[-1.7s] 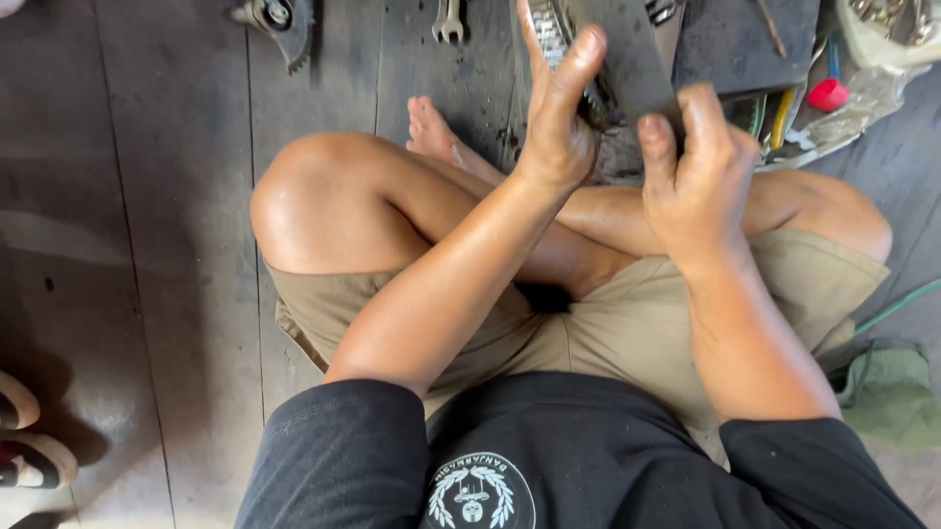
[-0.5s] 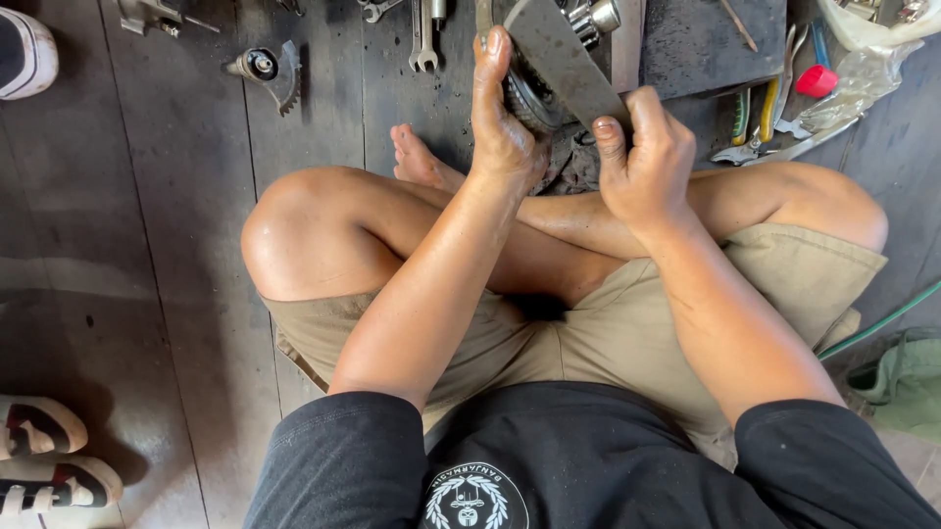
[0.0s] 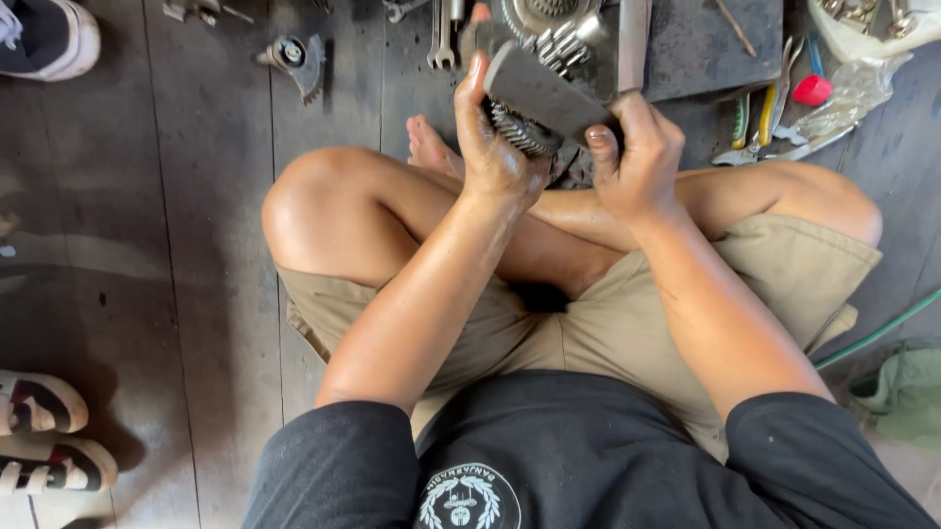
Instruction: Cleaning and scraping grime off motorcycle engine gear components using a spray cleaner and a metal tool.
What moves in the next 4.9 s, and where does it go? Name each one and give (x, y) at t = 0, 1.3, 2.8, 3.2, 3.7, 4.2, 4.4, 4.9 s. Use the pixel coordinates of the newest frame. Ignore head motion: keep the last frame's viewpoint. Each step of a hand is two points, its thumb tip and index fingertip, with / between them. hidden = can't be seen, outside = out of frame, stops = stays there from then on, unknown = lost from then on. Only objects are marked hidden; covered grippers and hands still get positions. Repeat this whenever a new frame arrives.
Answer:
steel gear cluster on shaft: (529, 110) (504, 80) (524, 76) (518, 90) (514, 116) (533, 113) (530, 111) (532, 102)
long flat grey sharpening stone: (550, 97) (577, 84) (574, 106) (555, 114) (559, 120) (575, 109) (570, 116) (602, 102)
left hand: (472, 71)/(487, 17) (507, 52)/(458, 29) (565, 76)/(490, 10) (514, 56)/(473, 31) (472, 65)/(485, 58) (498, 51)/(527, 50) (489, 49)/(522, 48) (488, 44)/(526, 53)
right hand: (596, 125)/(617, 127) (588, 148)/(606, 143) (584, 163)/(601, 173) (573, 180)/(595, 172) (581, 173)/(610, 159) (597, 155)/(622, 150) (598, 159)/(623, 160) (609, 150)/(631, 150)

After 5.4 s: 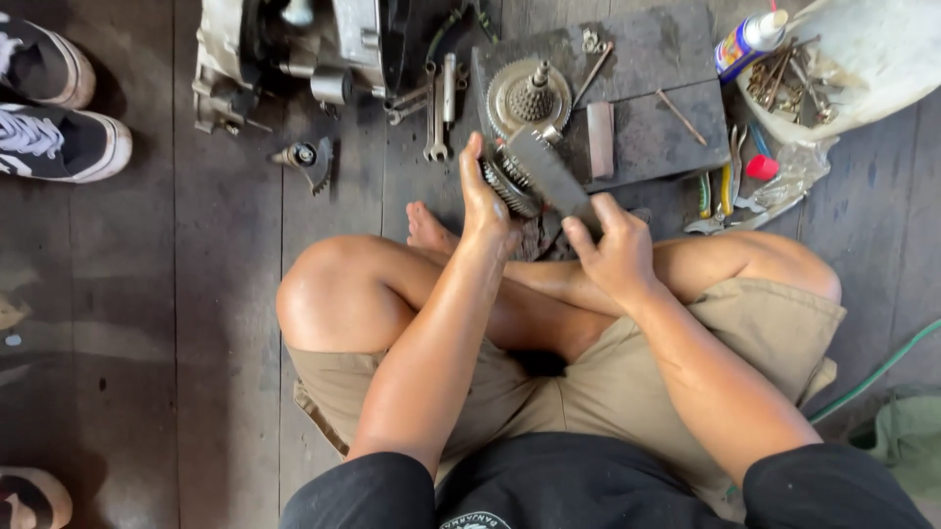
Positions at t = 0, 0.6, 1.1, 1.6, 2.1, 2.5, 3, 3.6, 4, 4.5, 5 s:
steel gear cluster on shaft: (512, 176) (513, 173) (522, 169) (516, 187) (528, 159) (551, 162) (558, 163) (555, 158) (556, 167) (553, 158) (555, 159)
long flat grey sharpening stone: (556, 178) (560, 170) (543, 184) (553, 196) (576, 182) (589, 201) (599, 186) (598, 196) (598, 201) (603, 181) (604, 185)
small pinkish whetstone block: (600, 140) (600, 140) (600, 140) (600, 140) (600, 140) (600, 140) (600, 140) (600, 140) (616, 148) (616, 135) (653, 143)
left hand: (470, 138)/(507, 144) (474, 130)/(501, 140) (483, 134)/(520, 133) (488, 148)/(510, 141) (555, 161)/(501, 117) (586, 183)/(533, 117) (567, 219)/(537, 114) (565, 215)/(533, 112) stops
right hand: (563, 225)/(585, 225) (563, 225)/(587, 226) (571, 224)/(594, 223) (567, 231)/(598, 236) (584, 237)/(599, 197) (597, 233)/(596, 184) (607, 225)/(605, 180) (605, 221)/(603, 176) stops

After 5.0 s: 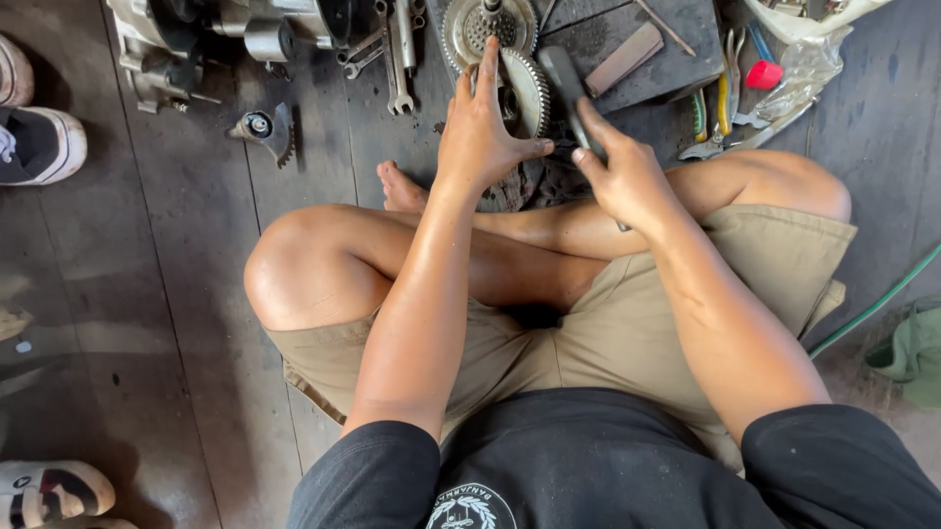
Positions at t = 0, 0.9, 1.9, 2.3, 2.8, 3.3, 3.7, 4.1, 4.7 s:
left hand: (542, 155)/(487, 39) (544, 153)/(481, 43) (547, 138)/(492, 46) (547, 134)/(489, 40) (541, 148)/(496, 40) (554, 140)/(486, 42) (552, 148)/(488, 45) (549, 155)/(487, 45) (550, 143)/(484, 42)

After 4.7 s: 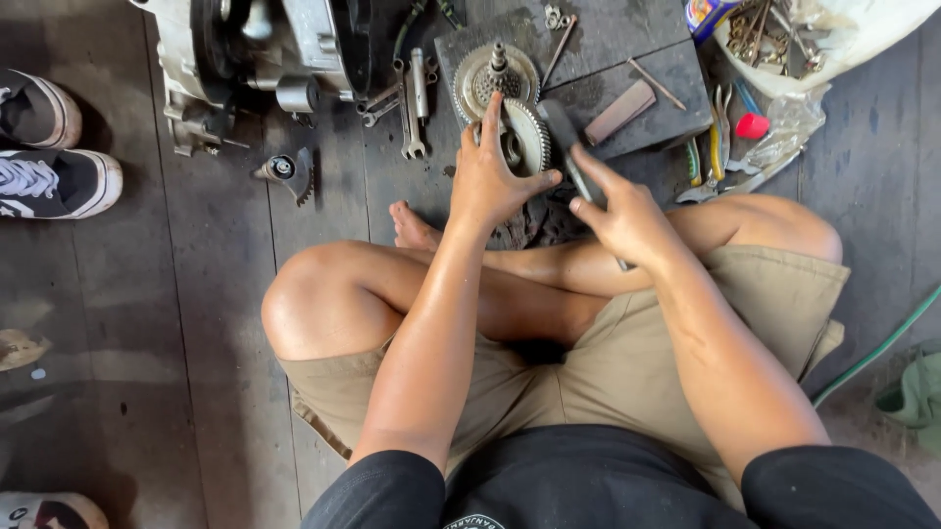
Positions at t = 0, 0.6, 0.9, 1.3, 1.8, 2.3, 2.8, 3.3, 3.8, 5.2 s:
steel gear cluster on shaft: (525, 138) (525, 136) (523, 134) (522, 139) (505, 149) (511, 140) (506, 139) (496, 152) (494, 144) (518, 138)
long flat grey sharpening stone: (578, 172) (582, 170) (571, 175) (573, 167) (559, 148) (574, 106) (604, 138) (540, 138) (560, 117) (556, 172)
left hand: (554, 182)/(495, 91) (556, 182)/(491, 97) (555, 181)/(490, 93) (549, 173)/(495, 98) (491, 126)/(469, 112) (476, 126)/(488, 119) (483, 169)/(472, 96) (494, 153)/(465, 120) (486, 149)/(454, 122) (551, 149)/(489, 110)
right hand: (582, 209)/(578, 152) (578, 208)/(574, 151) (577, 213)/(569, 153) (578, 210)/(574, 148) (575, 207)/(573, 142) (573, 183)/(581, 129) (590, 186)/(604, 163) (552, 207)/(549, 151) (564, 178)/(566, 124) (563, 211)/(564, 164)

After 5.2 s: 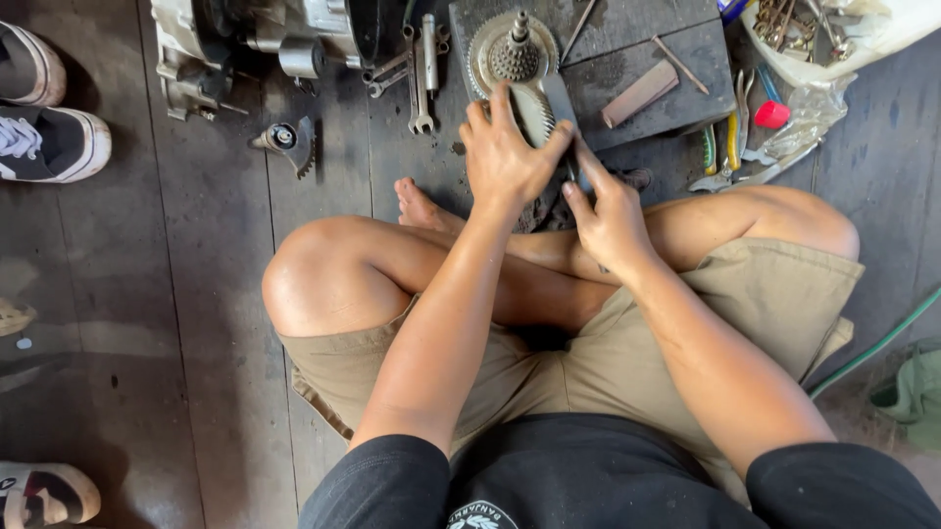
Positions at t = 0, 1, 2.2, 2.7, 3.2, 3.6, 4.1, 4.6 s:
long flat grey sharpening stone: (570, 154) (593, 161) (593, 165) (587, 160) stops
left hand: (566, 130)/(503, 86) (560, 173)/(523, 67) stops

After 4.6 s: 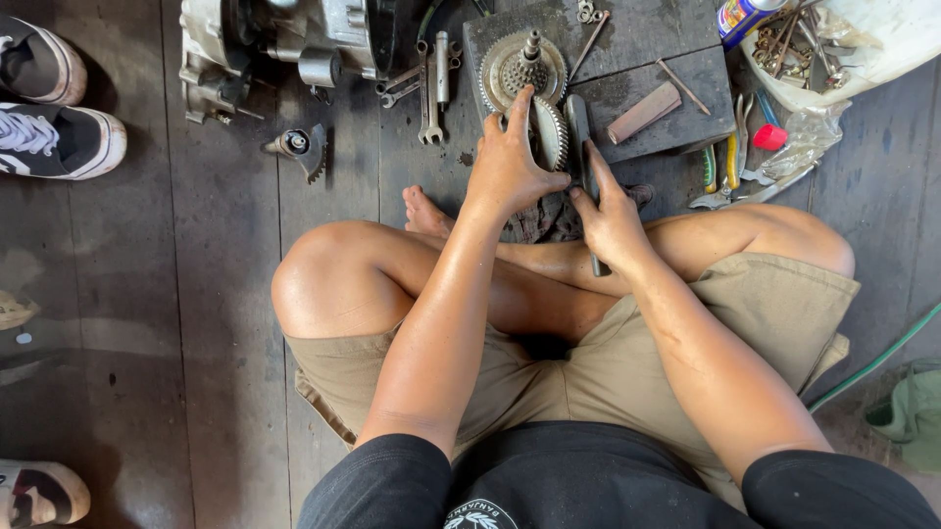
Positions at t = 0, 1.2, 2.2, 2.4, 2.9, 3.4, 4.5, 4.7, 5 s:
left hand: (560, 187)/(529, 85) (566, 193)/(524, 84) (550, 200)/(522, 83) (549, 196)/(520, 84) (549, 193)/(516, 80) stops

